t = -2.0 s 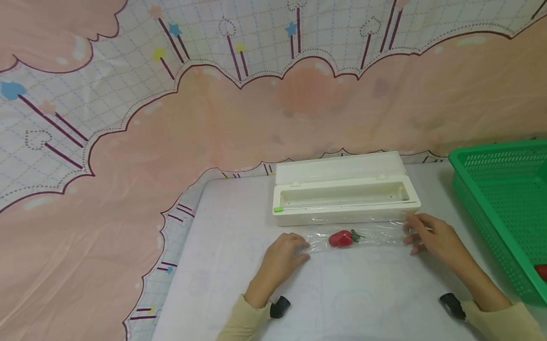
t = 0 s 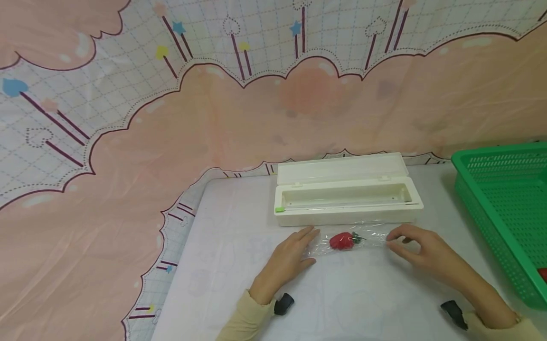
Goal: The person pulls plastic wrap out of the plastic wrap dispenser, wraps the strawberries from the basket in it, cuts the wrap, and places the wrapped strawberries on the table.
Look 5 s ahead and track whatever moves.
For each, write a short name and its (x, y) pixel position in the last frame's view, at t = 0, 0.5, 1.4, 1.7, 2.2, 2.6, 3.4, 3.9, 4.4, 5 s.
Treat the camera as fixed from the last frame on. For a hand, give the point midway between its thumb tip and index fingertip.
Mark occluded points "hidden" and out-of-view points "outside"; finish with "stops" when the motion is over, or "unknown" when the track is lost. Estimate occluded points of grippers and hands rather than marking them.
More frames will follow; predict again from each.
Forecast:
red strawberry: (343, 242) (342, 242) (340, 246) (341, 250) (343, 260) (344, 265) (344, 263) (344, 261) (343, 257) (341, 254)
clear plastic wrap sheet: (356, 238) (350, 239) (345, 245) (341, 247) (337, 257) (336, 259) (338, 256) stops
left hand: (310, 245) (312, 247) (312, 253) (311, 244) (309, 239) (305, 242) (316, 246) (330, 264) (328, 260) (325, 257)
right hand: (381, 244) (354, 250) (342, 249) (342, 251) (343, 259) (345, 264) (343, 262) (342, 259) (342, 257) (341, 253)

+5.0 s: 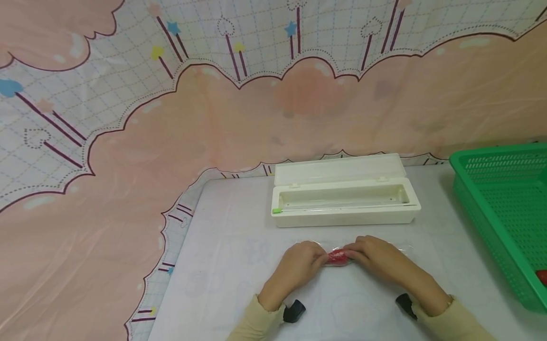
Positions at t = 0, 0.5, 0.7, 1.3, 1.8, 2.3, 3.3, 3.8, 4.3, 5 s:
red strawberry: (338, 256) (337, 254) (338, 252) (338, 252) (338, 253) (338, 256) (331, 232) (336, 236) (337, 234) (335, 228)
clear plastic wrap sheet: (338, 255) (337, 254) (338, 253) (338, 253) (336, 255) (334, 259) (324, 250) (328, 253) (332, 246) (334, 239)
left hand: (322, 258) (326, 249) (330, 250) (329, 249) (331, 252) (332, 258) (326, 235) (332, 240) (332, 237) (329, 231)
right hand: (338, 254) (336, 252) (336, 251) (336, 247) (336, 247) (335, 248) (338, 215) (333, 220) stops

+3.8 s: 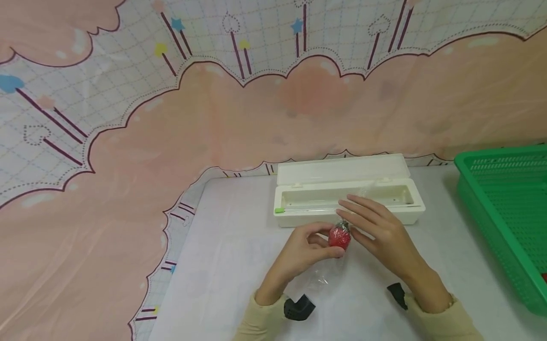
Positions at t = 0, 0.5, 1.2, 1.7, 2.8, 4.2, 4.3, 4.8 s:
red strawberry: (339, 237) (341, 235) (339, 229) (340, 229) (340, 230) (334, 231) (335, 231) (331, 226)
clear plastic wrap sheet: (332, 254) (336, 247) (337, 240) (338, 239) (338, 238) (333, 231) (333, 231) (331, 226)
left hand: (335, 241) (336, 238) (333, 232) (335, 232) (333, 226) (328, 225) (329, 228) (324, 222)
right hand: (337, 221) (342, 221) (338, 223) (335, 225) (337, 223) (329, 233) (329, 234) (334, 227)

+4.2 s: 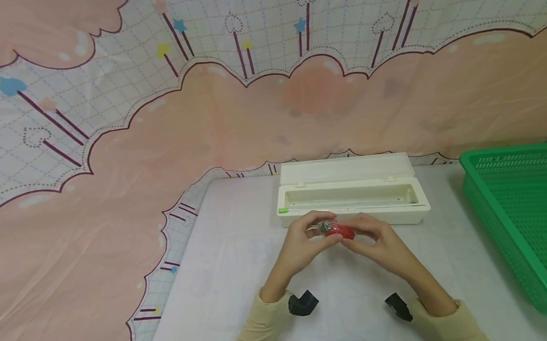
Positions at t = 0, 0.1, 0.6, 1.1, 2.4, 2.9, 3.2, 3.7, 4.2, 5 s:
clear plastic wrap sheet: (337, 231) (337, 231) (335, 226) (339, 228) (345, 239) (345, 236) (346, 232) stops
left hand: (332, 226) (333, 229) (328, 222) (330, 224) (342, 240) (341, 236) (340, 233) (337, 226) (339, 228) (339, 232)
right hand: (333, 234) (333, 235) (338, 227) (342, 226) (345, 226) (345, 225) (344, 223) (343, 223) (343, 224) (344, 230)

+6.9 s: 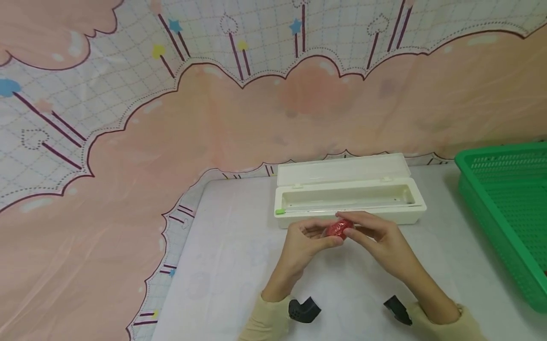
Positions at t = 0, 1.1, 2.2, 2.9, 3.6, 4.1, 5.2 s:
red strawberry: (338, 229) (334, 227) (339, 224) (334, 230) (300, 241) (271, 248) (256, 254)
clear plastic wrap sheet: (338, 229) (334, 225) (339, 222) (334, 228) (300, 239) (271, 246) (256, 254)
left hand: (334, 230) (320, 216) (331, 226) (325, 230) (291, 237) (263, 245) (245, 251)
right hand: (336, 223) (331, 228) (337, 224) (331, 228) (337, 232) (351, 234) (374, 236)

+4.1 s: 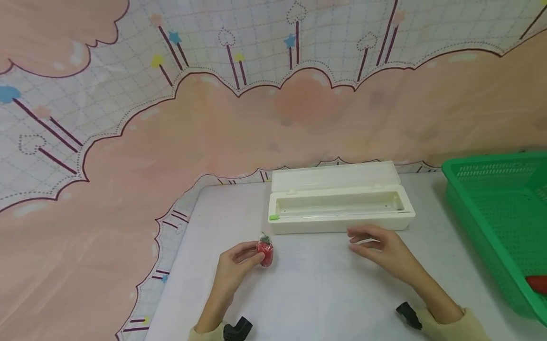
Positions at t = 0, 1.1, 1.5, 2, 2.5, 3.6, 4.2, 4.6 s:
red strawberry: (265, 252) (250, 258) stops
clear plastic wrap sheet: (265, 250) (250, 258) stops
left hand: (257, 249) (239, 256) (236, 248) (256, 235) (279, 223) (312, 206) (315, 213) (314, 209)
right hand: (343, 239) (365, 241) (368, 237) (368, 231) (368, 221) (363, 203) stops

